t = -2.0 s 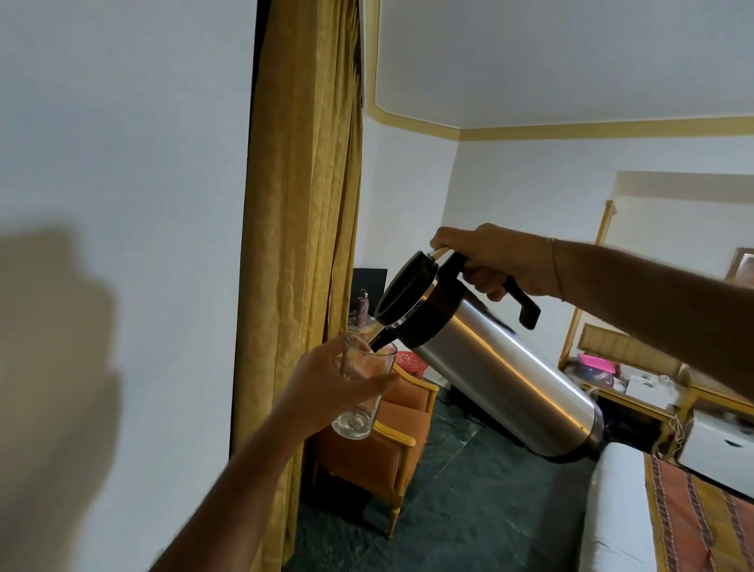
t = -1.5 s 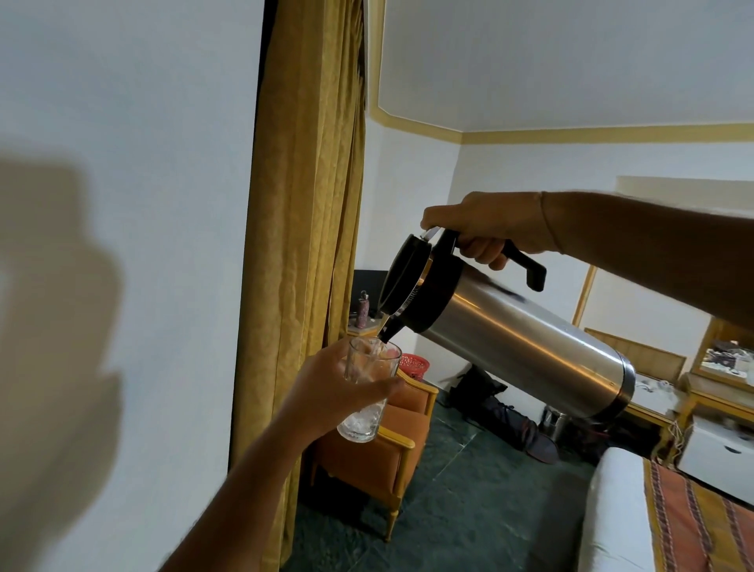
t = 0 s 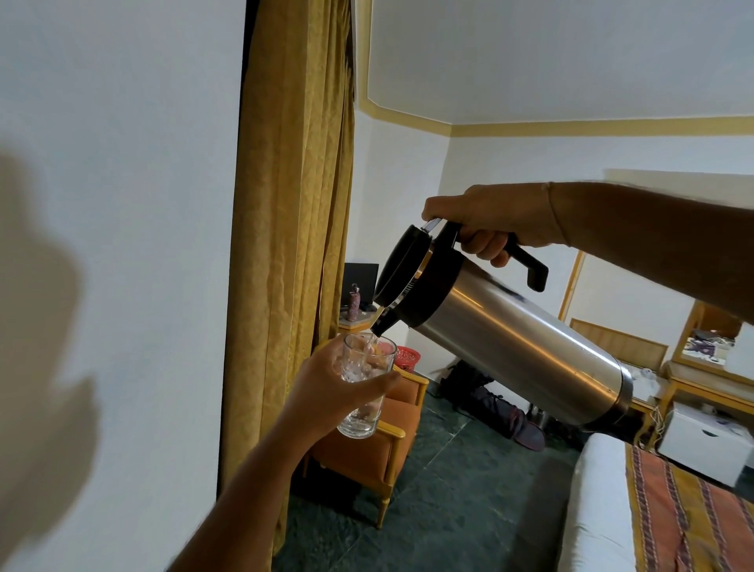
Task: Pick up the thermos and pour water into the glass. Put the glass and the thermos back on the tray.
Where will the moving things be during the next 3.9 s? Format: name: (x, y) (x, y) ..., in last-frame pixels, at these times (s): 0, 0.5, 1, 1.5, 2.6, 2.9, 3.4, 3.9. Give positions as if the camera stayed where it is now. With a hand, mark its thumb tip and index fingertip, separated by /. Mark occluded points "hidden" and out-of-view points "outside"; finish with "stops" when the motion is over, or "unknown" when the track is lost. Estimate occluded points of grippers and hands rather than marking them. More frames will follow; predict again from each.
clear drinking glass: (364, 387) (364, 384) (360, 378) (361, 381) outside outside outside outside
steel thermos with black lid and handle: (503, 331) (498, 339) (482, 352) (441, 373) outside outside outside outside
left hand: (397, 375)/(371, 344) (397, 373)/(373, 345) (391, 368)/(371, 347) (390, 377)/(369, 353) outside outside outside outside
right hand: (425, 218)/(474, 224) (423, 226)/(470, 237) (427, 234)/(477, 247) (495, 263)/(498, 312) outside outside outside outside

